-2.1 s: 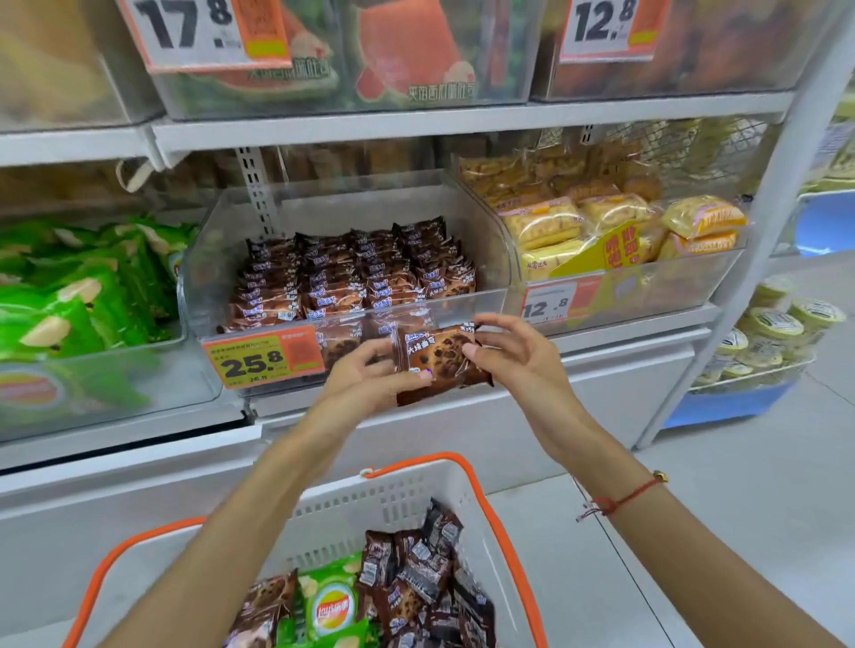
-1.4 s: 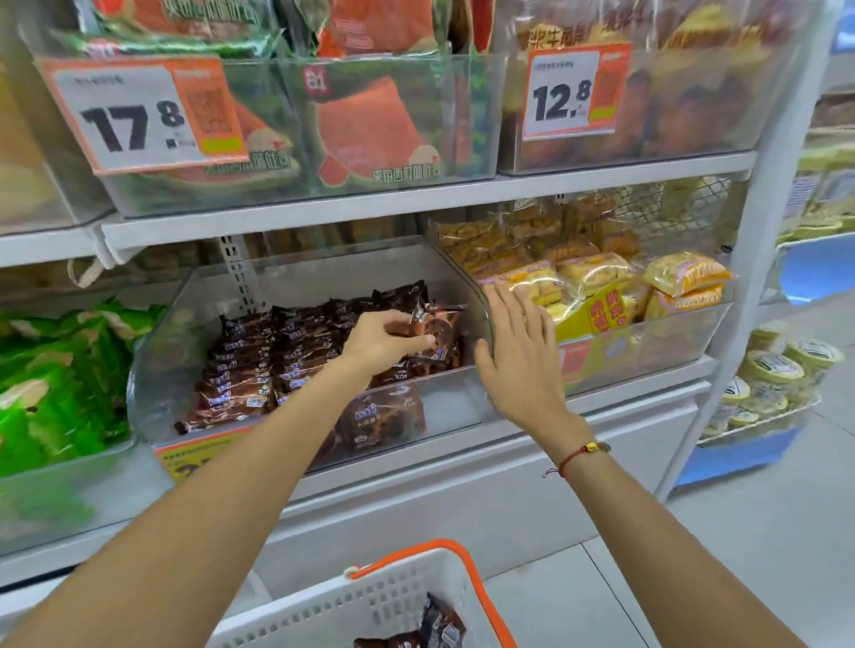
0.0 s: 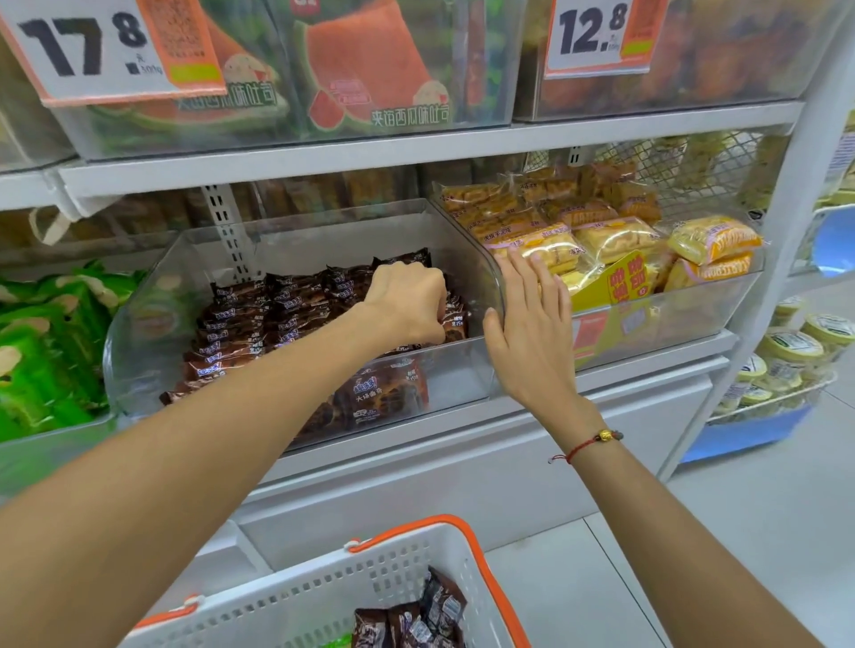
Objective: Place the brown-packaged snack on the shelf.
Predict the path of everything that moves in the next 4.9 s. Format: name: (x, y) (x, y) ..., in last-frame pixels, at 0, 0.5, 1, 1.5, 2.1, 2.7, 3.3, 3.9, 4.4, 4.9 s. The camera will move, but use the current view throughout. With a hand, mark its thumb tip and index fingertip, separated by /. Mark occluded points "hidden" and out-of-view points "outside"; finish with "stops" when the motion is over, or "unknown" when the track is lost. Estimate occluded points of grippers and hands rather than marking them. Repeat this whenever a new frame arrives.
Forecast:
brown cookie packet: hidden hidden hidden hidden (386, 637) (415, 556) (422, 385) (451, 299) (444, 320) (457, 330)
left hand: (434, 324)/(434, 318) (439, 333)/(441, 316) (414, 349)/(425, 328) (377, 623)/(388, 612) outside/(353, 636) (395, 544)/(395, 530) (417, 401)/(406, 386) (438, 297)/(438, 287) (434, 321)/(439, 299) (452, 333)/(446, 323)
right hand: (495, 309)/(504, 258) (494, 309)/(503, 257) (498, 403)/(493, 356) (448, 628)/(430, 591) outside/(413, 627) (410, 533)/(407, 540) (428, 401)/(436, 377) (452, 293)/(460, 239) (447, 344)/(487, 243) (446, 347)/(484, 246)

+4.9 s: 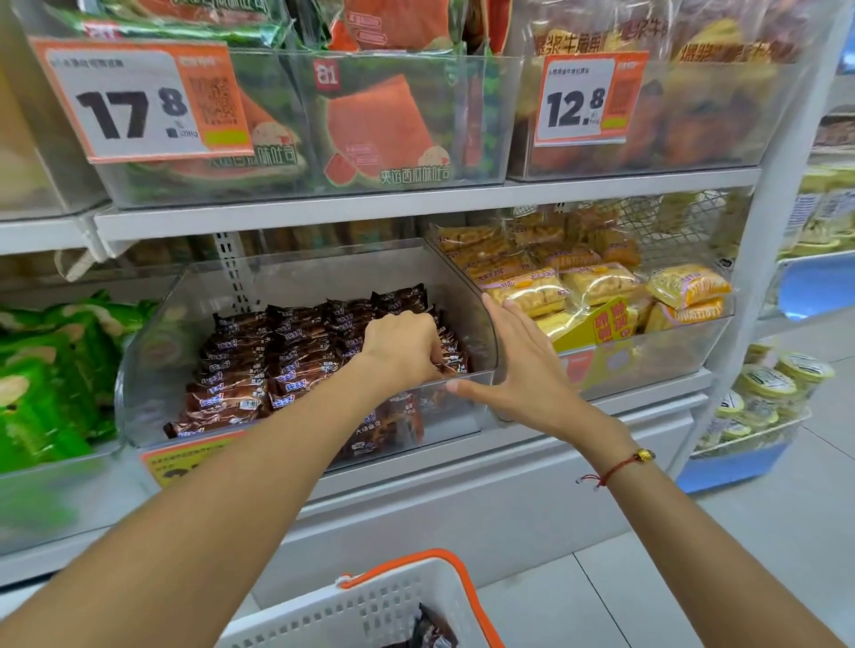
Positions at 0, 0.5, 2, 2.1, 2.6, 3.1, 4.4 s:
brown cookie packet: hidden hidden outside (381, 631) (416, 459) (442, 356) (444, 398)
left hand: (447, 368)/(441, 358) (407, 379)/(409, 361) (356, 616)/(362, 643) (350, 587)/(359, 615) (407, 462)/(413, 443) (434, 368)/(431, 351) (422, 412)/(417, 415)
right hand: (443, 383)/(479, 288) (460, 432)/(463, 379) outside/(377, 632) (401, 639)/(398, 600) (438, 441)/(419, 412) (474, 390)/(485, 299) (483, 461)/(464, 435)

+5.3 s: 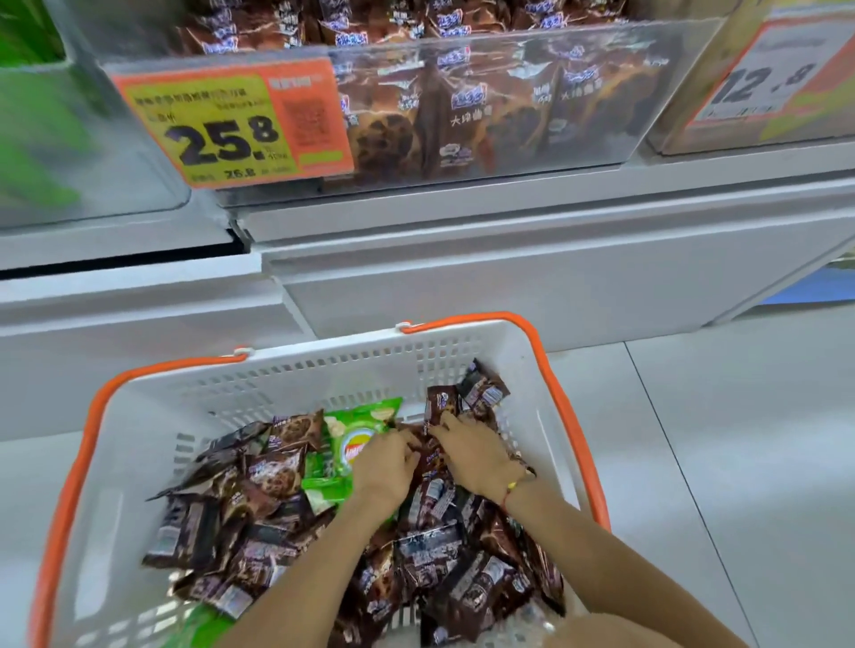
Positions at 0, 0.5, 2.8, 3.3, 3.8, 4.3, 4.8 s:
brown cookie packet: (425, 452) (508, 329) (609, 92) (602, 105) (596, 116) (609, 85) (620, 92)
left hand: (417, 448)/(420, 439) (480, 317)/(505, 291) (598, 41)/(579, 49) (575, 53)/(583, 45) (641, 50)/(581, 50) outside (298, 354)/(307, 351)
right hand: (454, 454)/(433, 424) (507, 332)/(495, 305) unknown

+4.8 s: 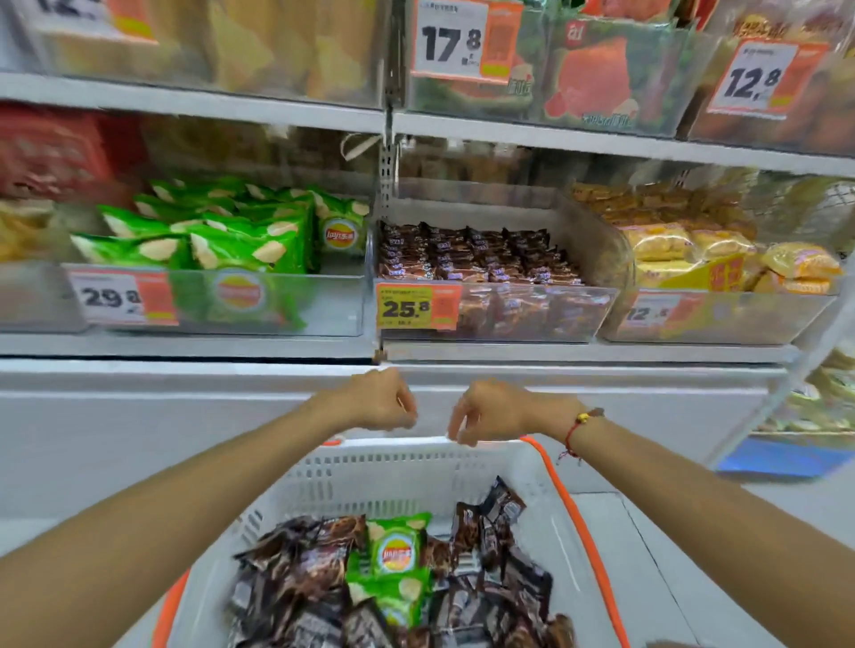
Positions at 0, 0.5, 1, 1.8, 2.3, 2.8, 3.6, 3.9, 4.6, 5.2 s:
brown cookie packet: hidden (321, 558) (322, 561) (428, 353) (456, 257) (405, 210) (396, 211) stops
left hand: (412, 421)/(412, 424) (308, 527)/(318, 524) (302, 562)/(304, 551) (411, 329)/(418, 325) (353, 235)/(342, 216) (370, 221)/(369, 208) (373, 222)/(371, 211) (371, 221)/(370, 209) (351, 310)/(350, 300) (353, 628)/(335, 624)
right hand: (459, 437)/(450, 437) (396, 545)/(385, 533) (337, 554)/(333, 556) (421, 353)/(430, 337) (452, 258)/(471, 243) (398, 213)/(418, 200) (399, 215)/(392, 196) (401, 221)/(391, 191) (408, 386)/(396, 387) (370, 629)/(369, 591)

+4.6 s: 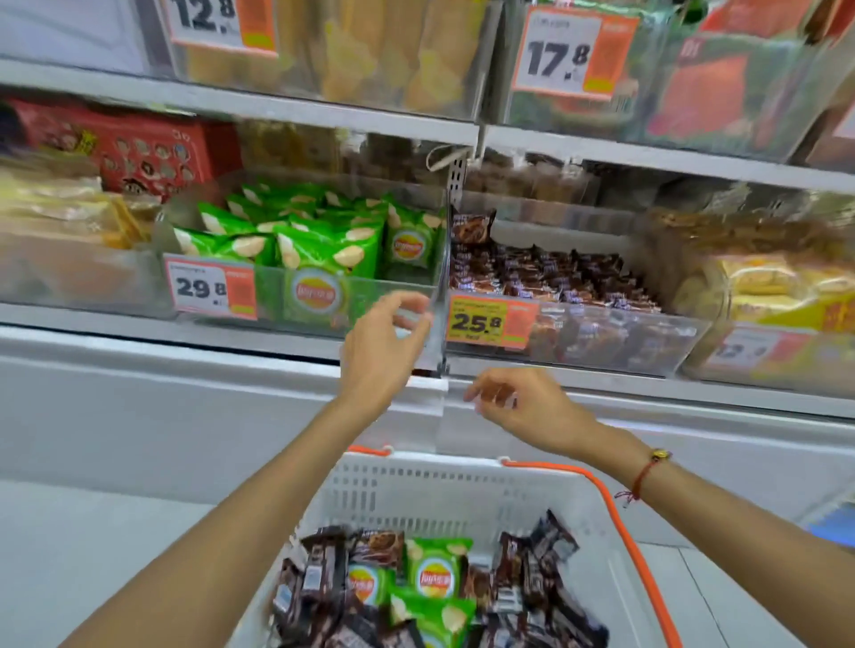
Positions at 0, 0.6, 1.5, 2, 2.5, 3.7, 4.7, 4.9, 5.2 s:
brown cookie packet: hidden outside (467, 466) (514, 332) (515, 245) (471, 232) stops
left hand: (428, 321)/(429, 312) outside (438, 435)/(442, 458) (504, 296)/(494, 285) (451, 229)/(445, 215) (454, 236)/(453, 223) (394, 522)/(405, 514) (378, 624)/(380, 593) outside/(380, 625)
right hand: (478, 405)/(465, 406) outside/(409, 619) (463, 479)/(467, 460) (511, 335)/(517, 303) (503, 248)/(517, 234) (468, 243)/(462, 214) (456, 560)/(441, 555) (433, 644)/(427, 626) outside

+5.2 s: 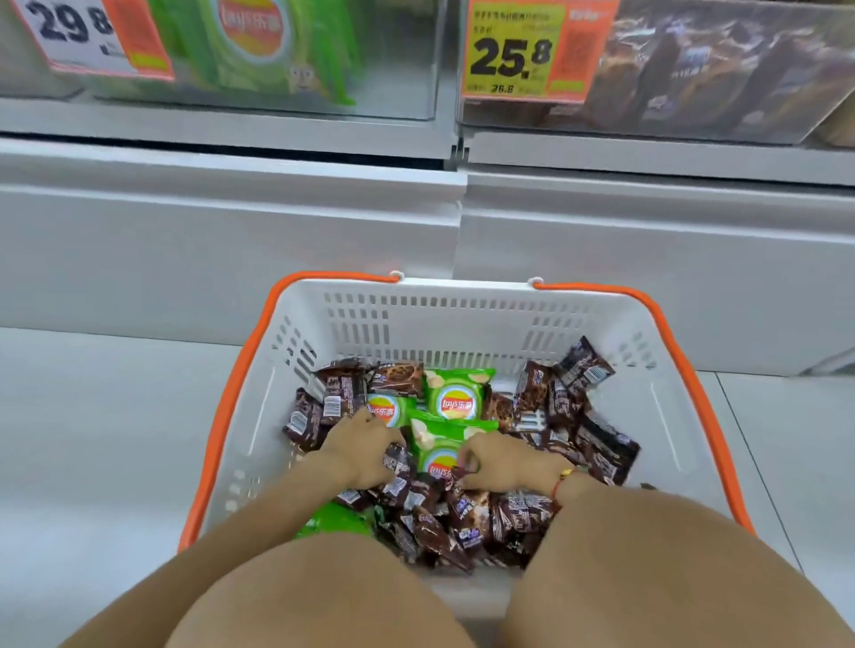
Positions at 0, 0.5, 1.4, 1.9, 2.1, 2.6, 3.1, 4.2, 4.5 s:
brown cookie packet: hidden (467, 401) outside outside outside outside outside stops
brown cookie packet: hidden hidden hidden hidden hidden hidden hidden (460, 506) (462, 486)
left hand: (397, 472)/(404, 437) (447, 404)/(448, 374) outside outside outside outside outside (430, 467)/(432, 457) (446, 445)/(442, 451)
right hand: (457, 479)/(459, 464) (472, 368)/(475, 366) outside outside outside outside outside (480, 496)/(466, 485) (456, 493)/(462, 480)

